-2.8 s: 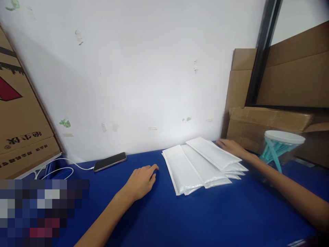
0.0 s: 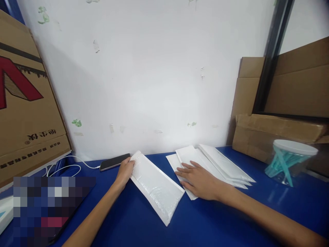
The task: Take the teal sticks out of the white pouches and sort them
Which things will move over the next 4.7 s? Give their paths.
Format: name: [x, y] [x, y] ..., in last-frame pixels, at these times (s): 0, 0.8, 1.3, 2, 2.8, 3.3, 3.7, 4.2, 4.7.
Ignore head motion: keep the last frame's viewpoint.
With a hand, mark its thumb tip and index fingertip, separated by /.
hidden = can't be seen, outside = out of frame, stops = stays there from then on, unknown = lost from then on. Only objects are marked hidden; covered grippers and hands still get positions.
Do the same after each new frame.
white bubble pouch: [156, 187] [158, 181] [175, 160] [177, 157] [180, 158] [177, 161] [178, 160] [178, 161] [181, 159]
white bubble pouch: [181, 174] [206, 179] stops
white bubble pouch: [194, 160] [212, 175] stops
stack of white pouches: [223, 167] [243, 168] stops
left hand: [136, 162]/[137, 163] [138, 160]/[138, 157] [150, 164]/[147, 156] [153, 166]/[153, 157] [155, 171]/[157, 163] [156, 169]/[161, 166] [156, 169]/[162, 169] [158, 166]/[164, 174] [161, 165]/[163, 186]
right hand: [182, 184]/[174, 175] [178, 178]/[175, 175] [197, 146]/[195, 147] [198, 148]/[194, 148] [199, 147]/[195, 145] [192, 163]/[187, 157] [190, 164]/[183, 151] [194, 155]/[185, 146] [197, 146]/[189, 148]

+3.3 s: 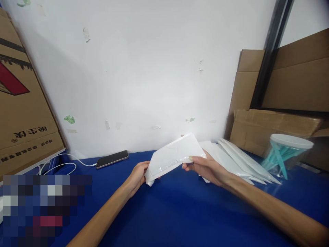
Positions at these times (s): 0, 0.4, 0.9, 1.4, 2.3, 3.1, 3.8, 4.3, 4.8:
white bubble pouch: [175, 156] [175, 156] [176, 157] [179, 155] [201, 151] [195, 163] [174, 149] [167, 151] [173, 163]
bunch of teal sticks: hidden hidden [145, 183] [149, 183] [156, 163] [163, 172] [165, 174] [167, 174] [168, 176]
left hand: [153, 166]/[159, 162] [154, 165]/[159, 165] [156, 162]/[162, 170] [159, 161]/[161, 182] [151, 167]/[143, 176] [160, 176]/[155, 176] [162, 182]/[161, 168] [166, 184]/[164, 167] [166, 182]/[168, 174]
right hand: [190, 158]/[185, 152] [188, 159]/[181, 146] [192, 150]/[183, 141] [195, 141]/[187, 144] [215, 129]/[213, 132] [201, 134]/[201, 139] [195, 142]/[192, 145] [191, 146]/[189, 141] [188, 160]/[183, 151]

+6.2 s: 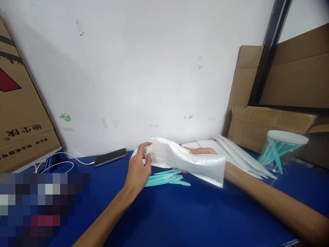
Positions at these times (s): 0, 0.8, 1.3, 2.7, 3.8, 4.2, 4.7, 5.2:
white bubble pouch: [185, 161] [174, 149] [172, 150] [169, 152] [178, 148] [181, 150] [187, 151] [191, 153]
left hand: [153, 154]/[153, 144] [152, 154]/[149, 149] [148, 161]/[149, 151] [140, 152]/[148, 152] [154, 157]/[160, 154] [160, 160]/[174, 165] [167, 165]/[185, 177] [167, 165]/[184, 177]
right hand: [191, 152]/[176, 151] [196, 137]/[190, 141] [194, 137]/[190, 149] [198, 139]/[190, 149] [199, 145]/[196, 159] [197, 137]/[196, 158] [197, 141]/[198, 159] [193, 160]/[181, 147]

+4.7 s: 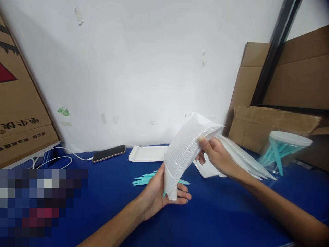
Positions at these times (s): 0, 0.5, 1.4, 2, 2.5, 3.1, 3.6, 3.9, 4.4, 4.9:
white bubble pouch: [188, 150] [191, 151] [201, 140] [199, 142] [208, 135] [207, 134] [213, 129] [220, 126] [212, 131] [208, 134]
bunch of teal sticks: [164, 194] [163, 194] [168, 184] [168, 188] [169, 184] [170, 178] [173, 174] [170, 166] [153, 155] [157, 166]
left hand: [165, 162]/[184, 176] [166, 162]/[182, 175] [169, 164]/[187, 188] [170, 167]/[186, 198] [170, 163]/[181, 191] [177, 166]/[175, 183] [177, 165]/[174, 183] [174, 161]/[168, 177] [155, 156]/[147, 167] [156, 169]/[151, 166]
right hand: [198, 139]/[198, 157] [193, 158]/[181, 145] [202, 132]/[190, 124] [203, 131]/[192, 125] [207, 126]/[197, 120] [210, 123]/[199, 119] [221, 117]/[210, 113] [228, 114]/[220, 111] [220, 119]/[217, 118] [214, 122]/[211, 121]

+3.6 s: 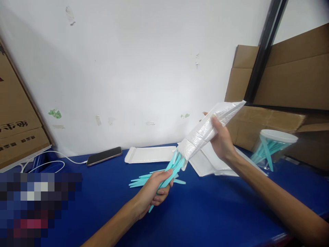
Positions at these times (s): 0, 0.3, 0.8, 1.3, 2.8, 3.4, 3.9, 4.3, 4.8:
white bubble pouch: [207, 129] [214, 126] [206, 130] [203, 134] [167, 148] [159, 151] [151, 152] stops
white bubble pouch: [200, 164] [200, 164] [200, 164] [200, 164] [200, 164] [200, 164] [196, 159] [195, 159] [193, 160]
bunch of teal sticks: [169, 174] [166, 167] [149, 156] [154, 167] [156, 170] [158, 171] [157, 171] [159, 173] [159, 174]
left hand: [173, 165]/[171, 184] [170, 162]/[165, 178] [151, 157]/[144, 168] [153, 170]/[148, 167] [154, 172]/[150, 169] [153, 167]/[153, 167] [147, 168]/[154, 165] [153, 169]/[156, 168] [155, 168]/[156, 171]
right hand: [214, 117]/[204, 114] [221, 114]/[214, 111] [213, 119]/[211, 118] [208, 122]/[206, 121] [190, 137]/[189, 143] [184, 146]/[181, 144] [184, 150]/[184, 146] [185, 157]/[185, 149] [184, 158]/[184, 149]

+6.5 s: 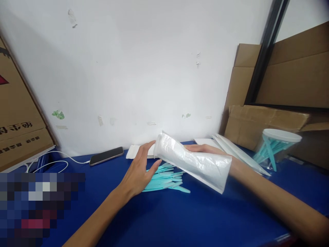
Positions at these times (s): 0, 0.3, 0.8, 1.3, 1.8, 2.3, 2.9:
white bubble pouch: [193, 163] [188, 167] [167, 148] [172, 147] [174, 142] stops
left hand: [159, 160]/[156, 142] [152, 152]/[149, 143] [141, 151]/[138, 147] [154, 159]/[155, 150] [158, 163]/[157, 152] [164, 172]/[163, 164] [160, 159]/[162, 161]
right hand: [187, 151]/[181, 150] [185, 150]/[178, 156] [187, 141]/[183, 141] [192, 135]/[191, 137] [195, 136]/[199, 139] [194, 137]/[192, 138] [194, 134]/[189, 135]

